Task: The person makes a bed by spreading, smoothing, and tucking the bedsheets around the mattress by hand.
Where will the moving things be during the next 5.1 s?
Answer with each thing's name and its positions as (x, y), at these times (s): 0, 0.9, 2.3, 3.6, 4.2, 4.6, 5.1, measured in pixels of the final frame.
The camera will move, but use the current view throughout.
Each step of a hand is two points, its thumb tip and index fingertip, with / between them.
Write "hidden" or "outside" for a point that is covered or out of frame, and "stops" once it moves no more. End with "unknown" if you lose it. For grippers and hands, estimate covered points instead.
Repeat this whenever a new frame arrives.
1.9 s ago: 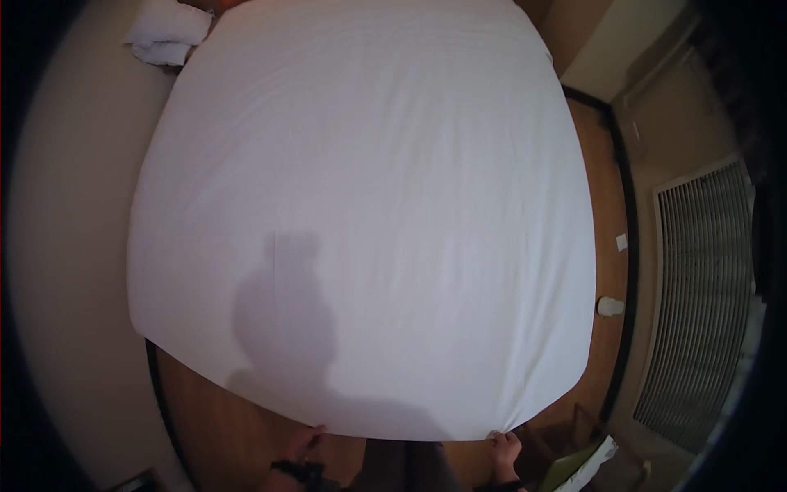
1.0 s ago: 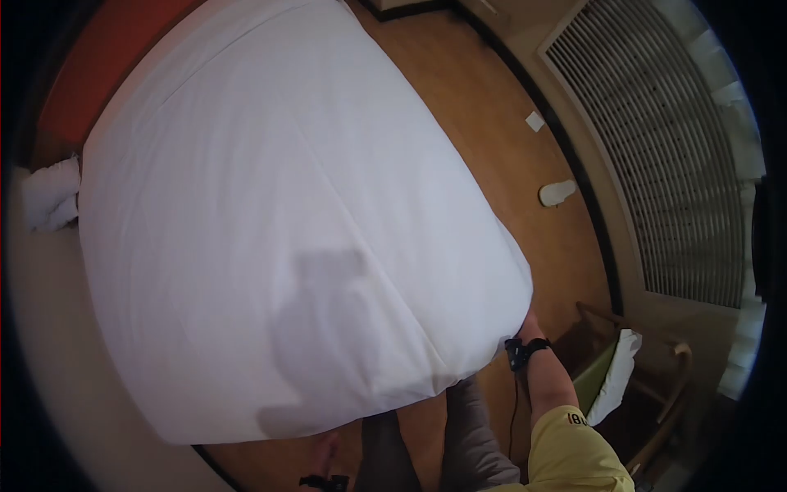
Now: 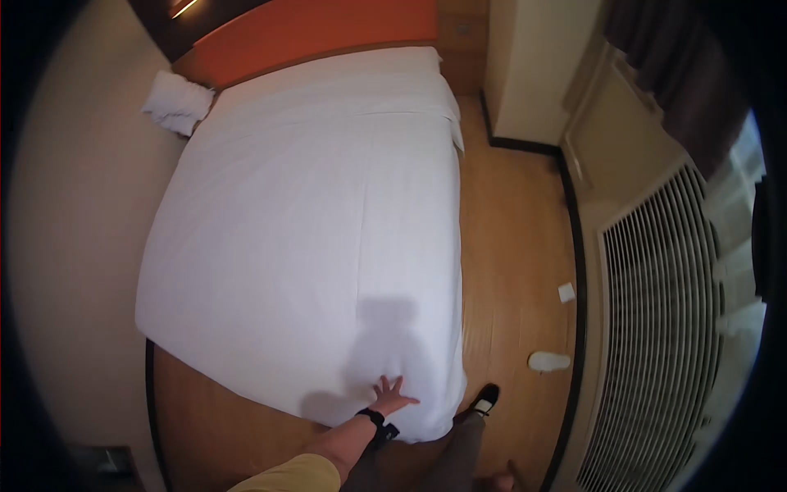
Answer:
white duvet: (326, 234) (309, 231) (225, 262) (232, 256) (232, 253) (243, 260) (281, 220)
left hand: (414, 400)/(394, 375) (452, 424)/(442, 421) (194, 394)/(198, 397) (182, 360)/(182, 364) (164, 377)/(166, 377) (170, 352)/(169, 340) unknown
right hand: (497, 472)/(495, 469) (529, 427)/(528, 430) (228, 393)/(231, 397) (213, 378)/(214, 381) (232, 405)/(248, 402) (210, 373)/(214, 361) unknown

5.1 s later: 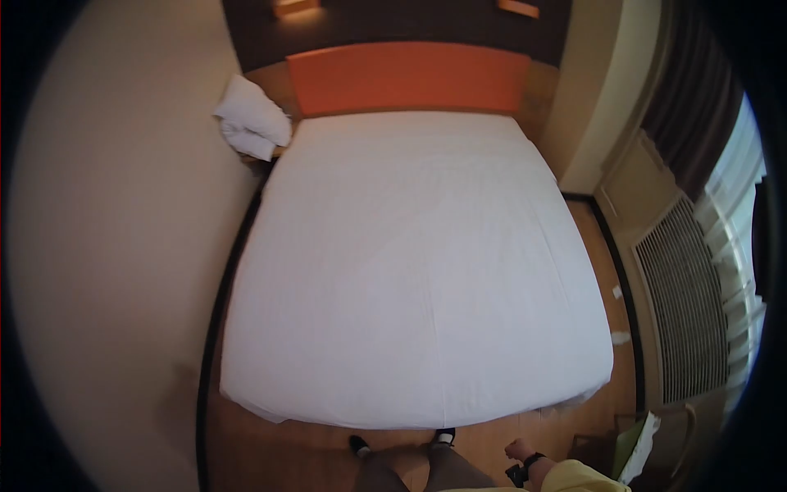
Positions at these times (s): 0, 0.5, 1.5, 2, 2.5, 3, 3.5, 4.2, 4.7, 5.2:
white duvet: (412, 252) (412, 252) (412, 252) (412, 252) (412, 252) (412, 252) (331, 160) (336, 157) (329, 159) (325, 162)

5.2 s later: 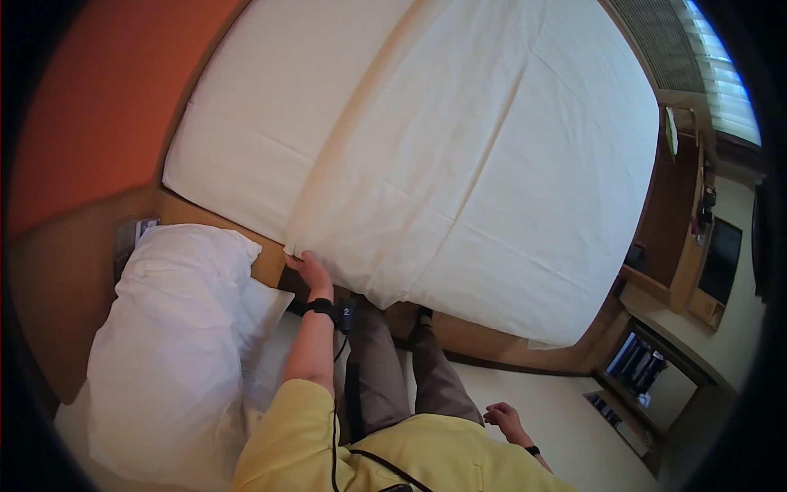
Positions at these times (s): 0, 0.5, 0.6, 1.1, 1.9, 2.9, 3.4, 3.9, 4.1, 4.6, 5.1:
white duvet: (486, 166) (485, 180) (481, 177) (483, 181) (518, 157) (493, 111) stops
left hand: (306, 251)/(284, 251) (295, 246)/(287, 238) (296, 245)/(289, 239) (300, 249)/(296, 242) (310, 244)/(313, 250) unknown
right hand: (493, 408)/(489, 408) (402, 302)/(406, 303) (397, 296)/(403, 302) (406, 302)/(405, 297) (414, 323)/(413, 318) unknown

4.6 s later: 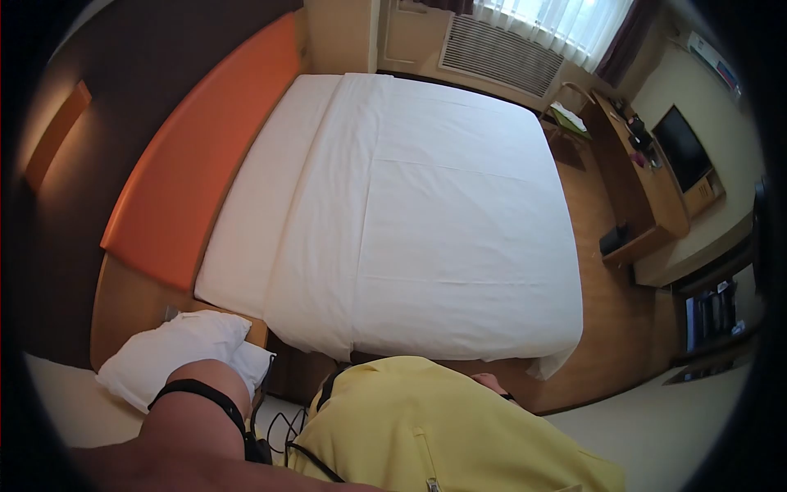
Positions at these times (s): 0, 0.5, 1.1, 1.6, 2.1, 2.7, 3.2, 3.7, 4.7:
right hand: (471, 377)/(471, 376) (464, 357)/(463, 357) (467, 343)/(467, 346) (465, 359)/(466, 365) (500, 448)/(497, 454) (562, 428)/(559, 431) (630, 374)/(629, 375) (656, 320)/(656, 321) (631, 188)/(631, 190)

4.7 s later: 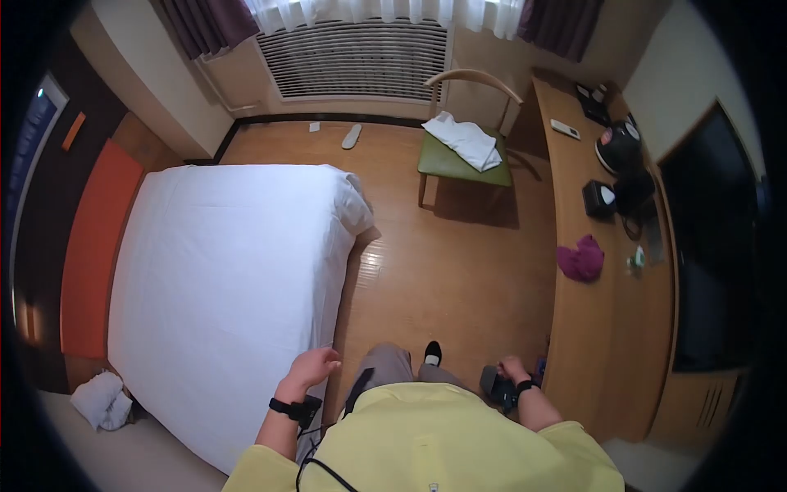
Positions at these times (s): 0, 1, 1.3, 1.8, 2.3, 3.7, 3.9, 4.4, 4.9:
white duvet: (228, 289) (228, 289) (228, 289) (275, 164) (291, 128) (284, 160) (283, 162) (269, 165) (241, 165)
left hand: (338, 366)/(334, 358) (282, 140)/(282, 143) (299, 140)/(298, 143) (331, 166)/(328, 173) (317, 125)/(313, 126) (325, 159)/(326, 164) (326, 160)/(326, 165) unknown
right hand: (498, 360)/(496, 364) (375, 146)/(377, 150) (362, 153)/(365, 156) (365, 168)/(366, 172) (317, 157)/(313, 162) (334, 180)/(334, 185) (336, 184)/(336, 187) (329, 175)/(330, 180) (383, 180)/(388, 186)

